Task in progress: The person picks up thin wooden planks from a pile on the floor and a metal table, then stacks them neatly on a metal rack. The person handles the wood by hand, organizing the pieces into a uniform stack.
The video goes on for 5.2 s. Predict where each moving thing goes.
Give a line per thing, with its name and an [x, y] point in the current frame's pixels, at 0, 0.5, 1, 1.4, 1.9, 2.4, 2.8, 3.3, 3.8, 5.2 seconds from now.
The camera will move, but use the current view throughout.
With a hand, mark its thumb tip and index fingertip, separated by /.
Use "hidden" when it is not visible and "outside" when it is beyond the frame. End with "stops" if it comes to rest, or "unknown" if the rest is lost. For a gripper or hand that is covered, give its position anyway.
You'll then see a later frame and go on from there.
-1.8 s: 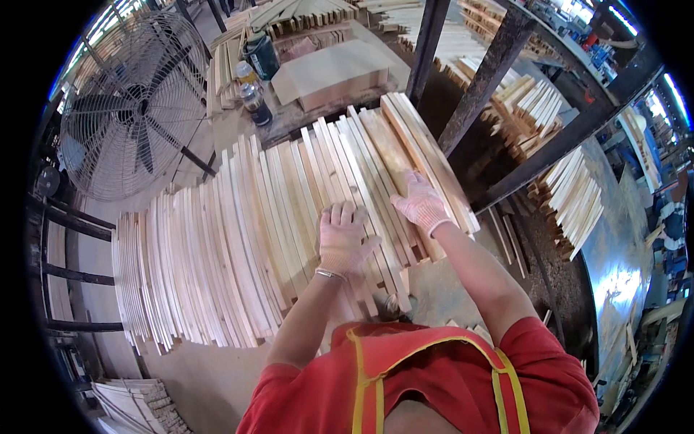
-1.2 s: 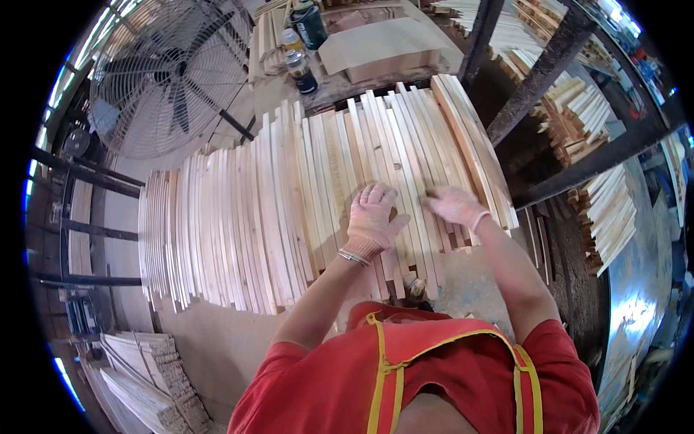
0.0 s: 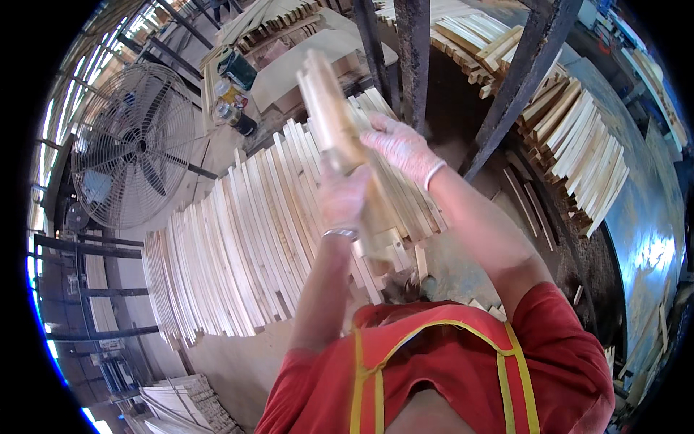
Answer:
small bunch of wooden planks: [345, 152] [389, 164] hidden hidden hidden hidden hidden hidden hidden hidden
thin wooden plank: hidden hidden [491, 320] [491, 320] [491, 320] [516, 313] [495, 317] [473, 314] [473, 314] hidden
thin wooden plank: hidden hidden [512, 324] [512, 324] [512, 324] [512, 324] [490, 329] [469, 334] [469, 334] hidden
thin wooden plank: hidden hidden [519, 317] [519, 317] [519, 317] [512, 322] [505, 326] [497, 321] [497, 321] hidden
thin wooden plank: hidden hidden hidden [520, 361] [520, 361] [509, 356] [492, 349] [463, 328] [463, 328] hidden
thin wooden plank: hidden hidden [422, 263] [422, 263] [422, 263] [422, 263] [422, 263] [409, 251] [461, 299] hidden
left hand: [359, 173]/[325, 158] [384, 200]/[367, 177] [405, 325]/[421, 320] [393, 385]/[396, 383] [466, 316]/[475, 306] [492, 311]/[502, 301] [470, 328]/[481, 313] [411, 255]/[403, 246] [440, 313]/[438, 298] [446, 368]/[444, 369]
right hand: [363, 141]/[367, 124] [379, 188]/[384, 166] [450, 368]/[460, 363] [463, 396]/[469, 393] [480, 376]/[482, 380] [487, 363]/[487, 364] [460, 353]/[462, 350] [468, 348]/[471, 351] [466, 360]/[468, 372] [457, 375]/[456, 368]

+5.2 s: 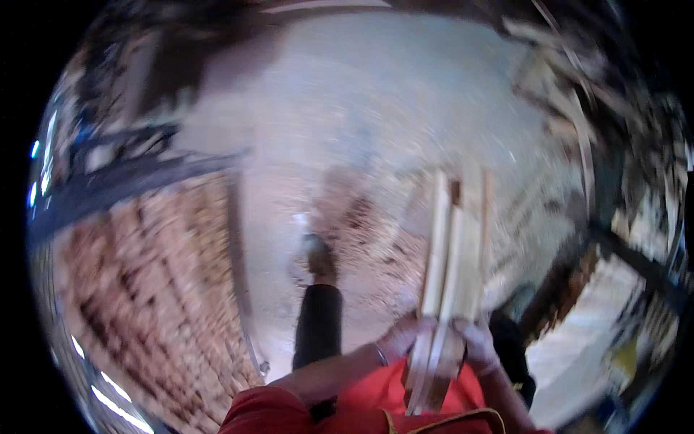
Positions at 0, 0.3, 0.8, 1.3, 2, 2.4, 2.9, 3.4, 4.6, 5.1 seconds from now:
bundle of wooden planks: [450, 282] [378, 248] hidden [56, 293] hidden [56, 278] [53, 300] [59, 284] [65, 227] [47, 282]
small bunch of wooden planks: hidden hidden hidden hidden [92, 348] [107, 365] [114, 367] stops
left hand: [432, 322]/[439, 313] [390, 405]/[391, 329] [71, 330]/[72, 299] [65, 320]/[75, 304] [102, 358]/[102, 353] [121, 376]/[114, 367] [115, 367]/[117, 364] stops
right hand: [458, 323]/[459, 299] [417, 422]/[427, 324] unknown

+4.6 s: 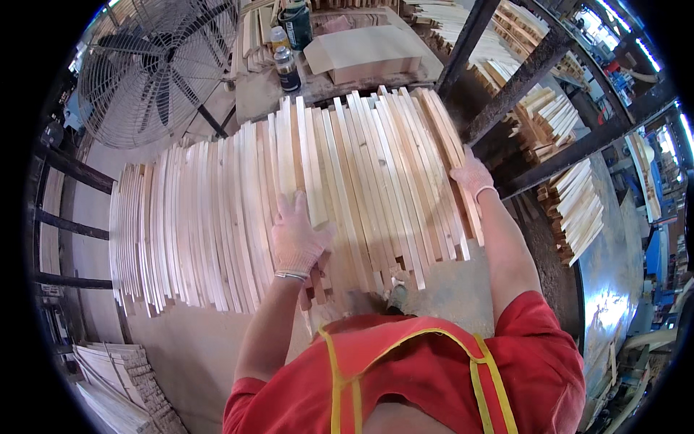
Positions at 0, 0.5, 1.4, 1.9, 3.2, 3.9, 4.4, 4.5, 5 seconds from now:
bundle of wooden planks: [450, 163] [455, 165] [445, 160] [447, 158] [432, 155] [445, 159] [454, 155] [455, 159] [441, 161]
left hand: [330, 225]/[298, 193] [330, 219]/[295, 189] [326, 221]/[295, 195] [327, 222]/[296, 196] [337, 220]/[301, 192] [335, 220]/[299, 193] [337, 218]/[304, 191] [339, 218]/[306, 190] [301, 215]/[271, 199]
right hand: [454, 168]/[465, 149] [341, 188]/[350, 184] [452, 156]/[456, 156] [444, 163]/[445, 156] [426, 179]/[438, 148] [456, 162]/[452, 155] [464, 170]/[458, 171] [462, 173]/[463, 174] [350, 184]/[358, 157]

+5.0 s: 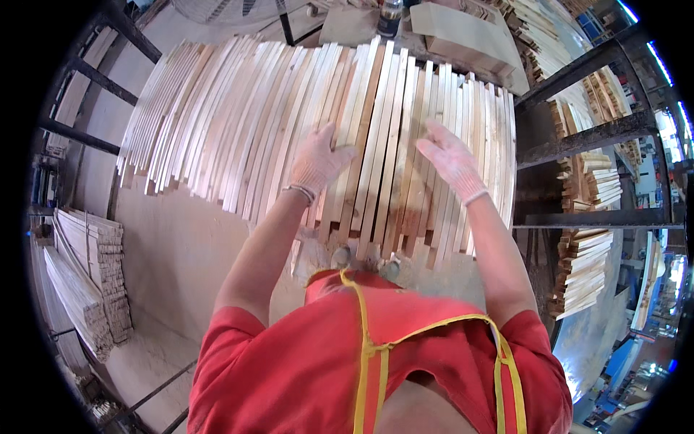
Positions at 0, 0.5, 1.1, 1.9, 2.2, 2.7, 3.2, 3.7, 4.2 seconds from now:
small bunch of wooden planks: [352, 136] [347, 135] [347, 131] [344, 135] [345, 129] [346, 130] [347, 129] [353, 137] [368, 133]
small bunch of wooden planks: [401, 152] [392, 156] [487, 148] [515, 167] [518, 166] [528, 154] [526, 165] stops
left hand: [354, 150]/[328, 123] [353, 152]/[332, 123] [351, 153]/[333, 123] [350, 155]/[328, 123] [346, 154]/[325, 124] [345, 155]/[322, 123] [350, 155]/[327, 125] [351, 156]/[329, 127] [335, 147]/[325, 118]
right hand: [417, 142]/[431, 123] [387, 151]/[419, 123] [488, 156]/[506, 117] [512, 172]/[523, 157] [515, 182]/[523, 168] [531, 175]/[536, 166] [520, 174]/[522, 173] [467, 151]/[483, 132] [396, 146]/[400, 143]

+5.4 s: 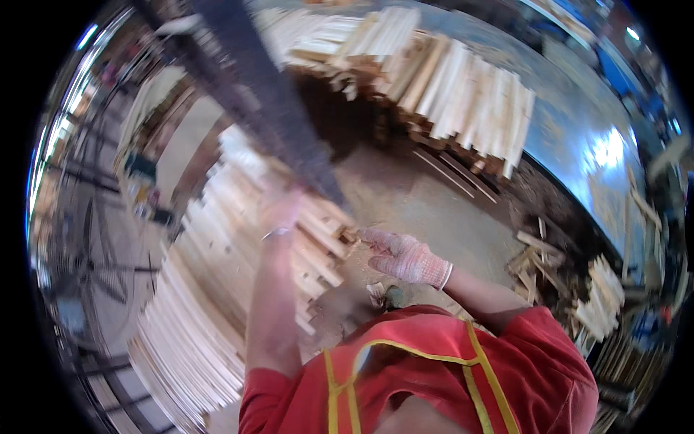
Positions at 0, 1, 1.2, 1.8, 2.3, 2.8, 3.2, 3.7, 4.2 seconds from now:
tan wooden planks: hidden hidden hidden [512, 162] [487, 98] [511, 124] [514, 127] [514, 127] hidden
left hand: [297, 185]/[276, 182] [219, 278]/[206, 276] [190, 292]/[185, 290] [513, 243]/[498, 192] [488, 115]/[476, 101] [507, 124]/[507, 106] [516, 238]/[513, 236] [492, 283]/[488, 283] [478, 241]/[475, 237]
right hand: [375, 261]/[367, 232] [436, 319]/[438, 294] [465, 329]/[469, 308] [540, 302]/[541, 286] [532, 325]/[534, 320] [546, 295]/[546, 295] [524, 317]/[519, 320] [532, 331]/[522, 333] [521, 297]/[519, 297]

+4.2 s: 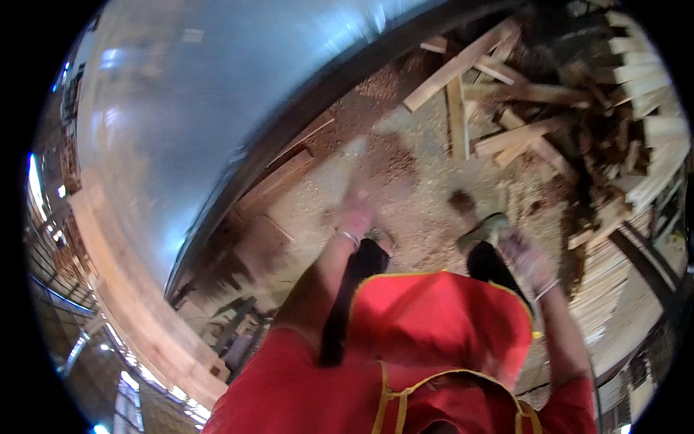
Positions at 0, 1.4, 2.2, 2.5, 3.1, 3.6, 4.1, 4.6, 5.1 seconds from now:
thin wooden plank: [276, 181] [289, 156] [448, 94] [477, 110] hidden hidden hidden hidden hidden
bundle of wooden planks: hidden [514, 113] [484, 139] [483, 137] [503, 150] [487, 148] [488, 150] [480, 142] [465, 139]
thin wooden plank: [460, 64] [460, 64] [460, 64] [460, 64] [460, 64] [460, 64] [502, 41] [484, 47] [422, 82]
thin wooden plank: [457, 109] [457, 109] [457, 109] [457, 109] [457, 109] [457, 109] [500, 68] [453, 75] [413, 111]
left hand: [372, 215]/[367, 210] [292, 156]/[287, 151] [457, 99]/[453, 96] [406, 108]/[388, 85] [451, 119]/[447, 87] [468, 161]/[463, 153] [487, 88]/[481, 62] [469, 87]/[468, 64] [411, 150]/[407, 125]
right hand: [500, 247]/[501, 234] [511, 114]/[509, 112] [479, 135]/[485, 133] [465, 140]/[497, 126] [487, 165]/[516, 158] [470, 154]/[503, 162] [472, 158]/[502, 166] [462, 152]/[496, 157] [450, 144]/[474, 141]

